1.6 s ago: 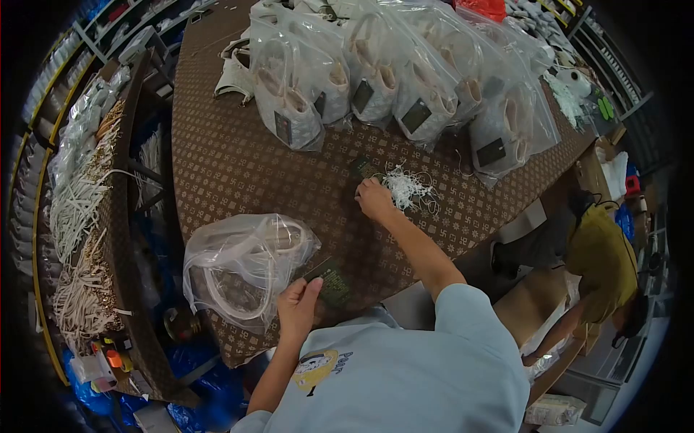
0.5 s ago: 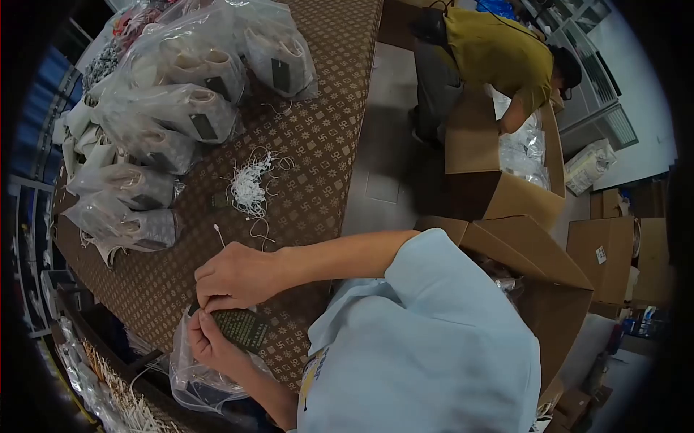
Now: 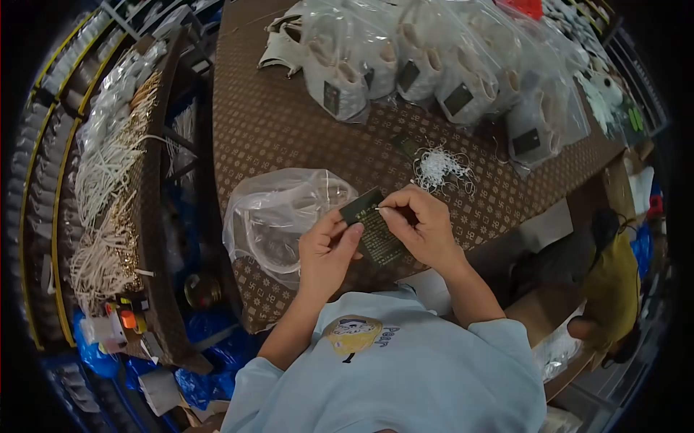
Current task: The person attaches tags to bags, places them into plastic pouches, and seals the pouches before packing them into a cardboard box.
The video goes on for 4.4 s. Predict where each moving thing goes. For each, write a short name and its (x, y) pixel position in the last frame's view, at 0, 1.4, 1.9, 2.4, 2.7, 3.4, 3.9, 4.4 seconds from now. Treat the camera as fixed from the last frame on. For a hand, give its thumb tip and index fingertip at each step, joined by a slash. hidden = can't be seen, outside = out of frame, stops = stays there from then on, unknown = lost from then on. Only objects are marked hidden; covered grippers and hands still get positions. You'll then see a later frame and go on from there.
white handbag in clear zip pouch: (284, 222) (284, 222) (278, 217) (275, 216) (279, 202) (287, 209) stops
dark green hang tag: (375, 228) (349, 257) hidden hidden hidden hidden hidden hidden
white tag string: (382, 208) (344, 248) (287, 252) hidden hidden hidden hidden hidden
left hand: (360, 226)/(357, 205) (341, 257)/(339, 250) (289, 225)/(291, 210) (285, 264)/(276, 244) (294, 249)/(282, 249) (306, 204)/(308, 193) (302, 204)/(304, 200) (283, 231)/(285, 227)
right hand: (384, 213)/(388, 205) (353, 259)/(357, 241) (284, 258)/(288, 250) (301, 221)/(303, 212) (302, 200)/(306, 193) (318, 205)/(323, 202) (308, 288)/(298, 282) (290, 237)/(285, 219)

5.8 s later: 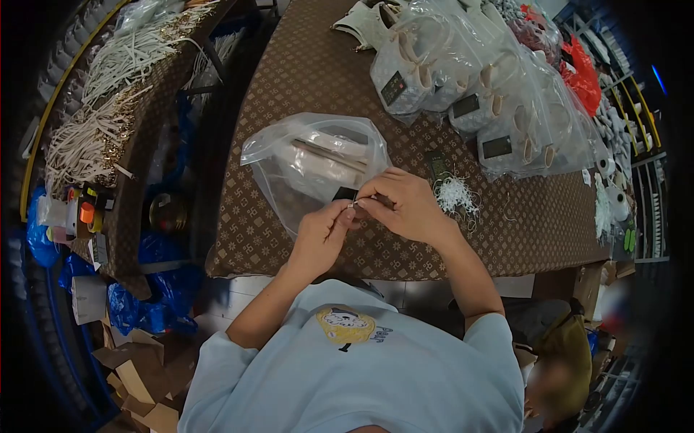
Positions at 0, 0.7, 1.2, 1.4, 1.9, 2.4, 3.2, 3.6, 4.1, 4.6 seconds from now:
white handbag in clear zip pouch: (317, 168) (317, 168) (317, 168) (313, 161) (310, 162) (312, 159) (320, 153) (318, 148) (328, 158) (330, 158)
dark green hang tag: (347, 198) (344, 222) (347, 227) (337, 205) (318, 178) (312, 198) hidden hidden (347, 203) (350, 202)
white tag string: (354, 204) (346, 204) (352, 204) (358, 189) (356, 154) hidden hidden hidden hidden hidden
left hand: (350, 208)/(357, 205) (344, 213)/(345, 207) (346, 213)/(347, 206) (325, 209)/(324, 188) (288, 249)/(305, 245) (288, 250)/(304, 251) (280, 217)/(306, 213) (279, 210)/(298, 207) (224, 123)/(225, 112) (215, 118)/(223, 98)
right hand: (365, 206)/(367, 198) (360, 206)/(357, 198) (364, 212)/(356, 198) (367, 188)/(367, 177) (360, 157)/(369, 152) (345, 195)/(346, 182) (411, 190)/(413, 177) (443, 122)/(450, 124) (450, 170)/(449, 154) (443, 161)/(448, 156)

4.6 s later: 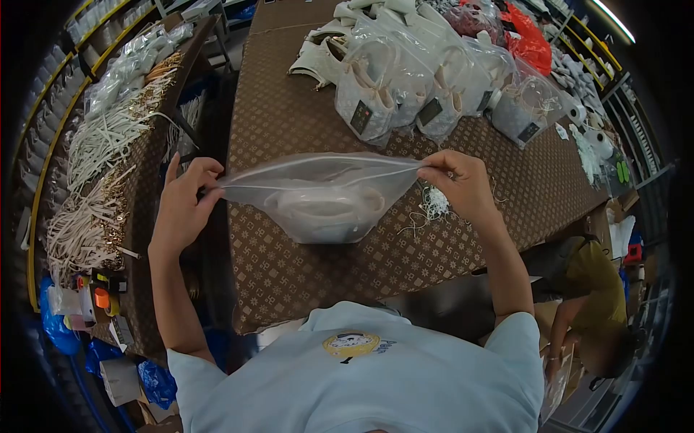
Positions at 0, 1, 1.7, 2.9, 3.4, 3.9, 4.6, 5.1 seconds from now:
white handbag in clear zip pouch: (325, 200) (299, 195) (318, 208) (497, 154) (506, 135) stops
dark green hang tag: (354, 234) hidden (342, 237) (496, 177) (495, 162) (494, 154) stops
pair of tagged handbags in pouches: (378, 92) (378, 92) (378, 92) (378, 92) (378, 92) (378, 92) (456, 88) (456, 94)
left hand: (215, 190)/(218, 171) (407, 179)/(405, 176) (221, 192)/(217, 190) (345, 239)/(337, 221) stops
right hand: (422, 174)/(424, 168) (424, 180)/(430, 177) (422, 176)/(430, 174) (512, 162)/(521, 162) (517, 144)/(527, 155) (385, 67)/(431, 46) (482, 70)/(497, 80) (477, 125)/(505, 113)

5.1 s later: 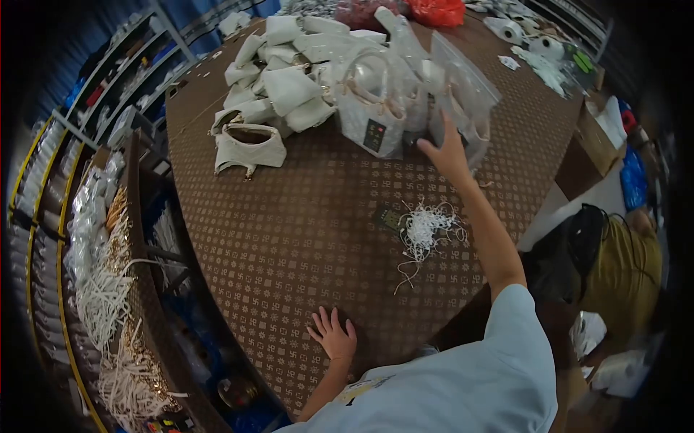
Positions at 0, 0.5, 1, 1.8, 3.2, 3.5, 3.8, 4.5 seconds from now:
pair of untagged handbags in pouches: hidden outside outside outside (485, 424) (499, 422) (479, 378) (396, 328)
left hand: (350, 321)/(336, 309) (352, 322)/(342, 306) (410, 343)/(400, 312) (391, 326)/(390, 302) outside outside/(498, 432) (477, 368)/(486, 348) (383, 318)/(374, 305)
right hand: (420, 143)/(444, 107) (540, 432)/outside outside (472, 423)/outside outside outside (471, 416)/(475, 413) (431, 423)/(431, 422)

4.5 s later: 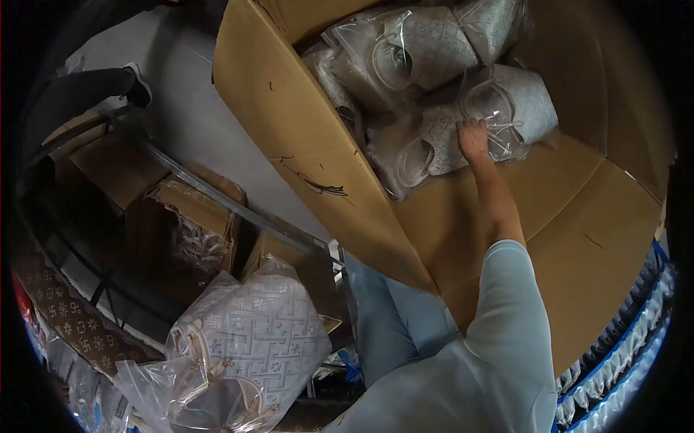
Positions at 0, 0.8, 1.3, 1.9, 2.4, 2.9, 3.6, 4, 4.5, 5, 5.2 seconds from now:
pair of untagged handbags in pouches: (239, 357) (225, 357) (233, 355) (232, 356) (231, 354) (230, 353) (227, 352) (227, 372) outside outside outside
bunch of white handbags in pouches: (423, 146) (450, 154) (469, 130) (470, 115) (468, 114) (468, 117) (495, 135) (557, 243) hidden outside outside
white handbag in clear zip pouch: (510, 108) (473, 113) (464, 90) (464, 78) (462, 77) (464, 77) (488, 118) (586, 312) hidden hidden hidden
left hand: (228, 406)/(223, 399) (231, 401)/(223, 392) (223, 401)/(215, 392) (224, 399)/(212, 389) (230, 398)/(216, 387) (222, 387)/(203, 375) (226, 427)/(198, 414) outside outside outside outside
right hand: (464, 139)/(462, 132) (399, 165)/(386, 157) (399, 114)/(397, 111) (387, 80)/(387, 72) (390, 78)/(388, 76) (392, 74)/(388, 69) (498, 169)/(495, 157) (623, 303)/(629, 277) unknown

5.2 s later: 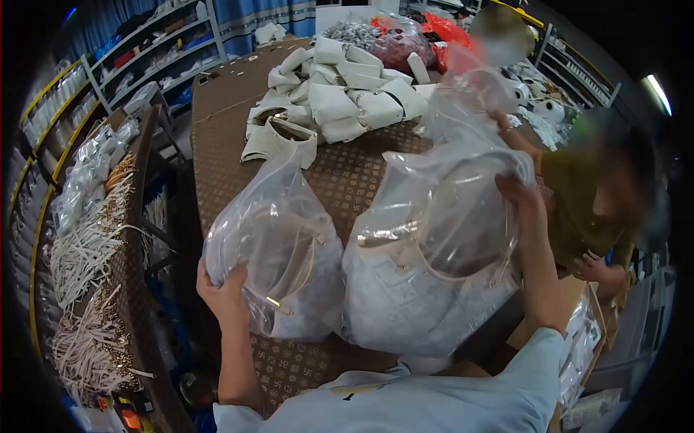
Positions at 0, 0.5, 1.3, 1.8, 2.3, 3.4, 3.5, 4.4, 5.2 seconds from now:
pair of untagged handbags in pouches: (276, 254) (345, 144) stops
bunch of white handbags in pouches: (434, 222) (416, 120) (424, 126) stops
white handbag in clear zip pouch: (432, 271) (424, 139) (423, 149) (361, 231) (302, 298) (309, 290) (314, 284) (327, 305) (337, 287)
dark green hang tag: (401, 230) (401, 230) (401, 230) (401, 230) (401, 230) (401, 230) (401, 230) (401, 230) (407, 202)
left hand: (239, 269)/(220, 247) (345, 124)/(330, 115) (375, 179)/(358, 144) (318, 205)/(293, 185) (237, 270)/(233, 271) (325, 305)/(331, 307) (337, 323)/(340, 324) (331, 318)/(329, 317) (352, 295)/(347, 286)
right hand: (500, 175)/(496, 167) (452, 83)/(452, 78) (442, 136)/(445, 134) (389, 208)/(390, 193) (356, 256)/(357, 246) (304, 232)/(314, 222) (313, 204)/(325, 195) (360, 260)/(351, 244) (397, 213)/(412, 200)

